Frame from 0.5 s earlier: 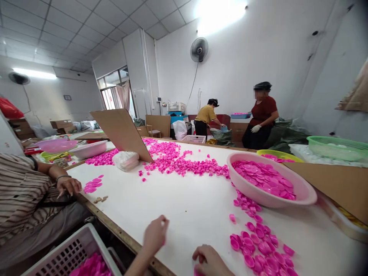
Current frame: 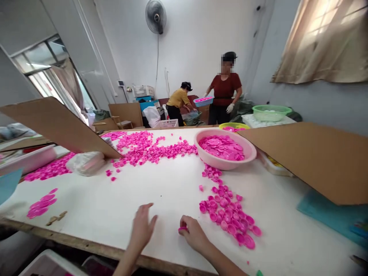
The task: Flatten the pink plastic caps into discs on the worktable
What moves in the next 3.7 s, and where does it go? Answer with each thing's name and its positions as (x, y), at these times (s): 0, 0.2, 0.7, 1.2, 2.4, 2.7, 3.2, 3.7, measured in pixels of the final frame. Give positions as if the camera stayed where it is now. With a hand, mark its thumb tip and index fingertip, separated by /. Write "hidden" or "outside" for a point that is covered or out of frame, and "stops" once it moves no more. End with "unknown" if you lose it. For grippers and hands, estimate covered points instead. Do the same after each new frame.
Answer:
pink plastic cap: (201, 188) (201, 188) (178, 201) (172, 212) hidden hidden hidden hidden
pink plastic disc: (183, 229) (197, 230) (198, 229) (180, 213) (173, 199) (171, 200) hidden hidden
pink plastic cap: hidden hidden hidden hidden hidden (185, 217) (184, 220) (213, 243)
left hand: (153, 215)/(151, 206) (196, 196)/(199, 183) (179, 201)/(179, 193) (171, 215)/(169, 204) (169, 196)/(170, 195) (169, 197)/(170, 194) unknown
right hand: (183, 230)/(182, 229) (198, 230)/(196, 228) (198, 227)/(195, 224) (181, 211)/(180, 209) (171, 213)/(173, 210) (172, 213)/(173, 211) (186, 226)/(184, 225) (214, 238)/(211, 236)

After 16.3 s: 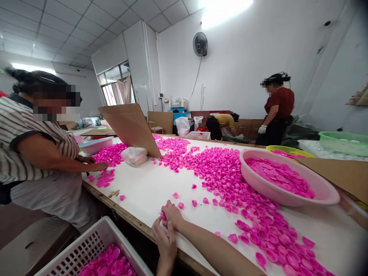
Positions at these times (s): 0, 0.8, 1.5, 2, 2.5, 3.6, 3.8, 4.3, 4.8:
pink plastic disc: hidden hidden hidden hidden (183, 207) (218, 227) (219, 228) hidden hidden
pink plastic cap: hidden hidden hidden hidden (251, 212) (222, 230) (220, 231) (220, 229) (222, 228)
left hand: (169, 223)/(162, 216) (188, 204)/(180, 197) (215, 191)/(206, 184) (213, 193)/(203, 188) (186, 206)/(186, 202) (216, 223)/(216, 225) (217, 223)/(215, 223) (214, 213)/(213, 206) (216, 206)/(214, 203)
right hand: (166, 222)/(164, 212) (197, 192)/(197, 182) (232, 200)/(228, 188) (248, 216)/(245, 216) (248, 216)/(242, 212) (219, 223)/(218, 226) (219, 225)/(221, 227) (222, 228)/(221, 225) (221, 226)/(223, 223)

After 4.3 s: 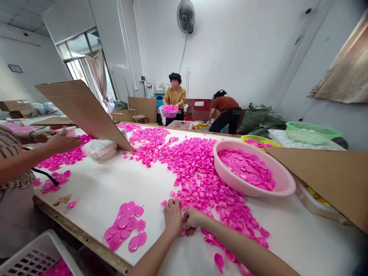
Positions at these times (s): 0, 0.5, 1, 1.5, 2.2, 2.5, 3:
pink plastic disc: hidden hidden hidden (138, 229) (182, 235) (184, 239) hidden
pink plastic cap: hidden hidden hidden (186, 216) (185, 241) stops
left hand: (179, 213)/(180, 205) (180, 207)/(180, 203) (96, 262)/(98, 262) (141, 234)/(139, 228) (177, 231)/(178, 230) (179, 233)/(180, 233) (181, 224)/(182, 218)
right hand: (184, 232)/(184, 228) (183, 229)/(185, 226) (168, 226)/(164, 220) (184, 218)/(180, 212) (188, 225)/(184, 223) (186, 237)/(185, 237) (189, 239)/(189, 236)

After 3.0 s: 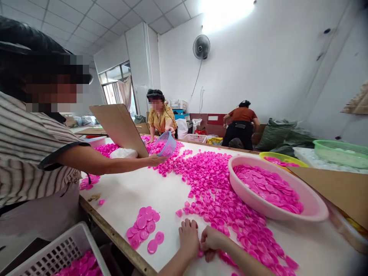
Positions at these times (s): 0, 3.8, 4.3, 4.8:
left hand: (196, 234)/(196, 228) (194, 253)/(193, 241) (196, 252)/(194, 248) (196, 253)/(195, 251)

